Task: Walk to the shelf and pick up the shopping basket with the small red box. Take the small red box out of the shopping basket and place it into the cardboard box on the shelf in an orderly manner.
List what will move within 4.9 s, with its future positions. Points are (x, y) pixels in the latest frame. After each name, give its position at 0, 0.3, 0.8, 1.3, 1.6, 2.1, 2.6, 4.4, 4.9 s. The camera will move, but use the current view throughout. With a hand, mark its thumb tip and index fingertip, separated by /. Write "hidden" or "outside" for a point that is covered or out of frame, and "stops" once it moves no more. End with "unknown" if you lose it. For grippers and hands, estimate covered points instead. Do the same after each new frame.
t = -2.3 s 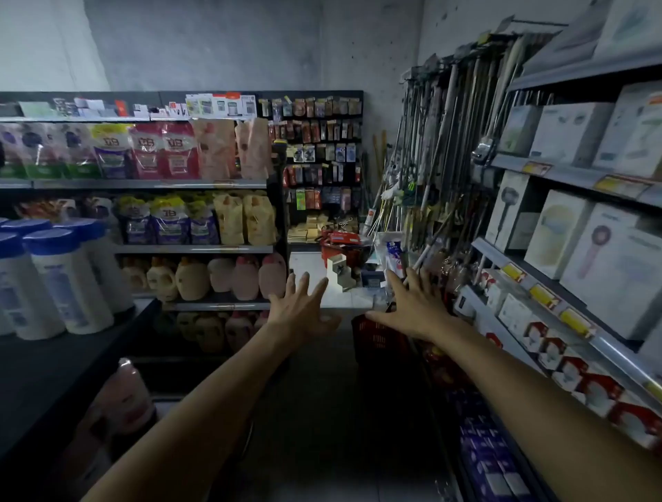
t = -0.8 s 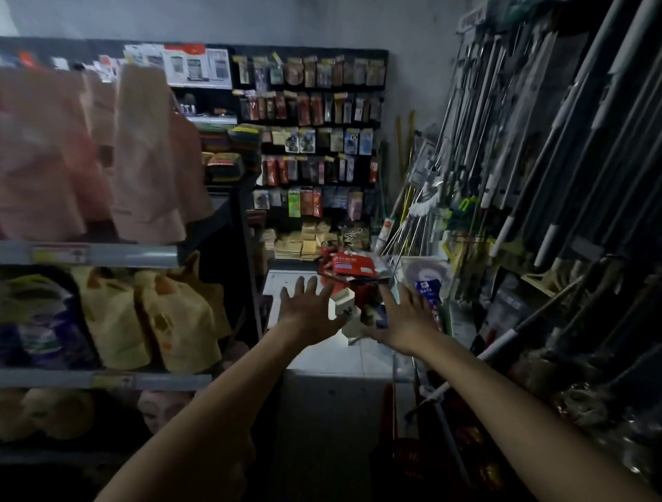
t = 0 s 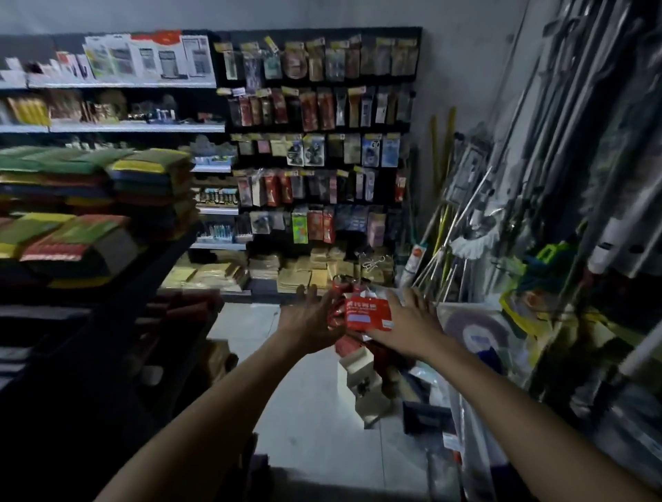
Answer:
left hand: (347, 325)/(333, 284) (322, 262)/(307, 240) (277, 221)/(263, 207) (199, 213)/(180, 205) (156, 218)/(134, 211) (105, 218)/(86, 213) (77, 212)/(68, 203) (75, 255)/(84, 254) (92, 276)/(100, 271)
right hand: (359, 323)/(384, 281) (335, 260)/(349, 229) (285, 212)/(292, 194) (217, 205)/(214, 190) (172, 209)/(166, 194) (124, 212)/(121, 201) (94, 209)/(96, 200) (84, 255)/(102, 256) (103, 278)/(114, 270)

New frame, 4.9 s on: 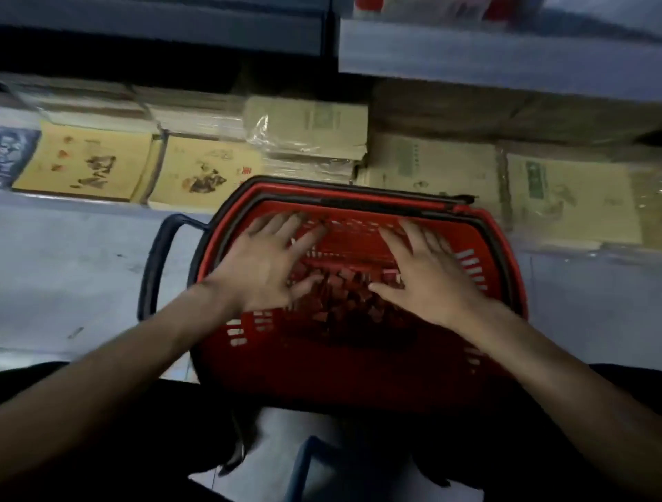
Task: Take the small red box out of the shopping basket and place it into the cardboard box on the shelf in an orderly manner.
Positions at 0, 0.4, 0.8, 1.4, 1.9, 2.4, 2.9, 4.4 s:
handful of small red boxes: hidden hidden hidden hidden hidden hidden (387, 313) (331, 283)
left hand: (314, 282)/(318, 231) (336, 326)/(338, 260) (333, 329)/(337, 272) (301, 288)/(303, 244) (284, 310)/(289, 268) (277, 307)/(289, 269) (281, 312)/(291, 274) (332, 251)/(378, 272)
right hand: (373, 288)/(387, 225) (396, 350)/(423, 278) (415, 368)/(436, 304) (390, 334)/(385, 285) (387, 321)/(346, 285) (384, 317)/(366, 312) (386, 314)/(381, 318) (327, 300)/(312, 265)

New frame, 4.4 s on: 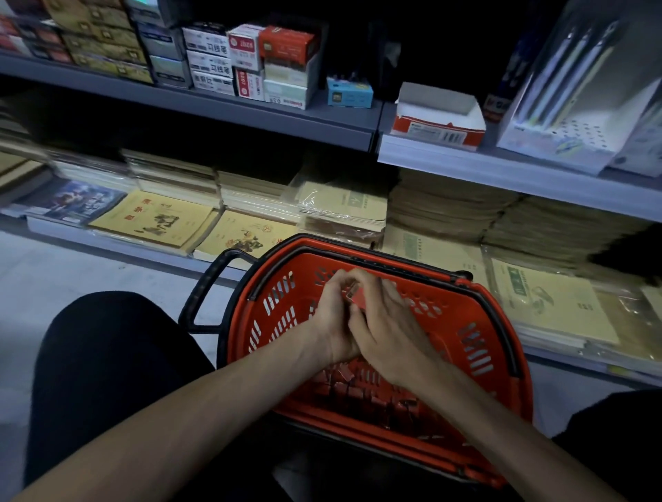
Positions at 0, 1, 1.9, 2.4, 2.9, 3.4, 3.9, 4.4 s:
handful of small red boxes: (357, 297) (316, 302) (284, 330) (282, 330) (290, 346) (293, 344) (310, 318) (341, 294)
few small red boxes: hidden hidden hidden hidden hidden (359, 384) (358, 308) (339, 264)
left hand: (359, 276)/(395, 297) (319, 281)/(332, 283) (289, 314)/(303, 317) (285, 313)/(299, 318) (293, 327)/(309, 333) (299, 328)/(314, 335) (311, 300)/(328, 305) (338, 271)/(358, 268)
right hand: (354, 305)/(346, 274) (360, 290)/(352, 272) (323, 401)/(315, 382) (346, 393)/(342, 389) (360, 391)/(351, 391) (366, 391)/(361, 392) (350, 315)/(352, 302) (333, 274)/(333, 260)

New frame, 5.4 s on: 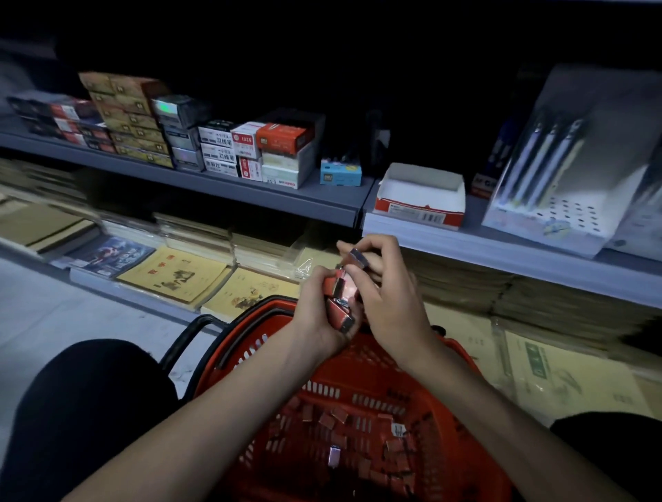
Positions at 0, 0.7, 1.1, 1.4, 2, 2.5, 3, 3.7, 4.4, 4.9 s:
handful of small red boxes: (340, 300) (336, 233) (333, 233) (328, 233) (336, 238) (338, 235) (349, 238) (344, 239) (353, 241) (345, 234)
small red box: (355, 259) (384, 226) (405, 197) (403, 160) (356, 165) hidden hidden hidden hidden hidden
small red box: hidden (342, 221) (341, 222) (339, 224) (339, 223) (399, 179) hidden hidden hidden hidden
small red box: hidden hidden hidden hidden hidden (335, 215) (350, 216) (425, 190) hidden hidden
small red box: hidden hidden hidden hidden hidden hidden hidden (345, 213) (357, 203) (422, 172)
left hand: (343, 271)/(358, 276) (337, 207)/(353, 212) (337, 208)/(353, 212) (332, 207)/(346, 207) (334, 204)/(350, 212) (337, 202)/(356, 206) (352, 196)/(366, 209) (346, 211)/(363, 212) (345, 189)/(378, 217) (359, 205)/(367, 212)
right hand: (351, 264)/(355, 248) (402, 230)/(400, 223) (425, 195)/(425, 189) (409, 162)/(409, 156) (343, 212)/(344, 210) (412, 183)/(406, 177) (358, 205)/(363, 202) (429, 185)/(420, 189) (367, 202)/(363, 192) (424, 179)/(420, 173)

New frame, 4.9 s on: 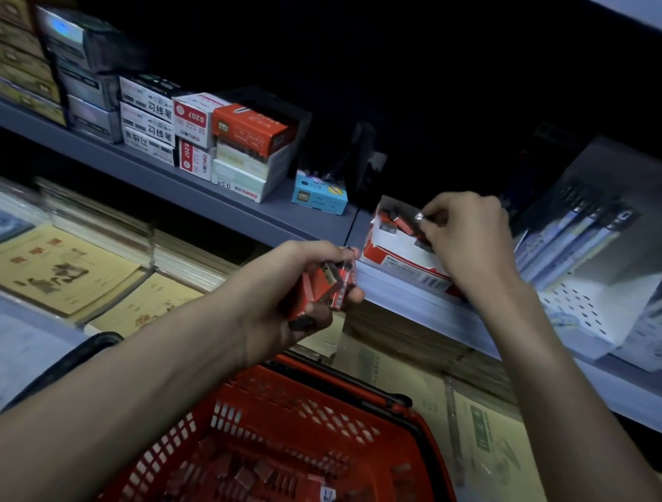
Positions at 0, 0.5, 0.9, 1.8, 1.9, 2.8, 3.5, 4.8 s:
handful of small red boxes: (321, 290) (317, 290) (315, 303) (322, 297) (316, 294) (312, 297) (302, 297) hidden
small red box: (342, 286) (346, 262) (452, 214) hidden hidden hidden hidden hidden
small red box: hidden hidden hidden (396, 241) (443, 210) hidden hidden hidden
small red box: hidden hidden hidden (332, 291) (331, 288) (348, 277) (396, 208) hidden
small red box: hidden hidden hidden hidden hidden hidden (312, 273) (406, 205)
small red box: hidden hidden (305, 310) (307, 302) (303, 299) (312, 298) (298, 306) (324, 286)
left hand: (350, 255)/(355, 262) (334, 248)/(352, 252) (331, 276)/(349, 286) (347, 261)/(354, 275) (328, 276)/(347, 275) (340, 267)/(363, 259) (325, 247)/(336, 271) (323, 281)/(338, 248)
right hand: (423, 228)/(419, 219) (335, 257)/(345, 248) (463, 213)/(460, 202) (419, 233)/(415, 221) (463, 213)/(449, 198) (357, 269)/(355, 256) (406, 208)/(401, 194) (419, 203)/(411, 188)

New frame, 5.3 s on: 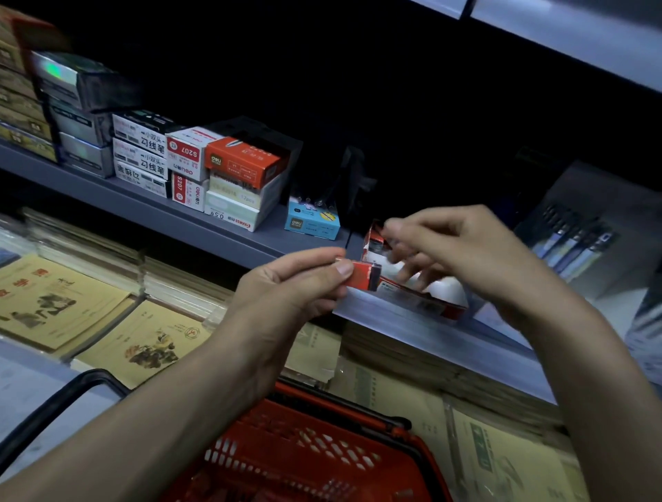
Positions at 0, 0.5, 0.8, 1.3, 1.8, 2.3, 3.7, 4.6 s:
small red box: (359, 274) (439, 225) (440, 253) hidden hidden hidden hidden hidden
left hand: (351, 274)/(347, 259) (356, 271)/(357, 261) (365, 299)/(363, 282) (344, 379)/(342, 315) outside/(210, 465) outside outside outside
right hand: (393, 232)/(388, 241) (442, 227)/(446, 219) (438, 257)/(428, 240) (386, 343)/(400, 285) outside outside outside outside

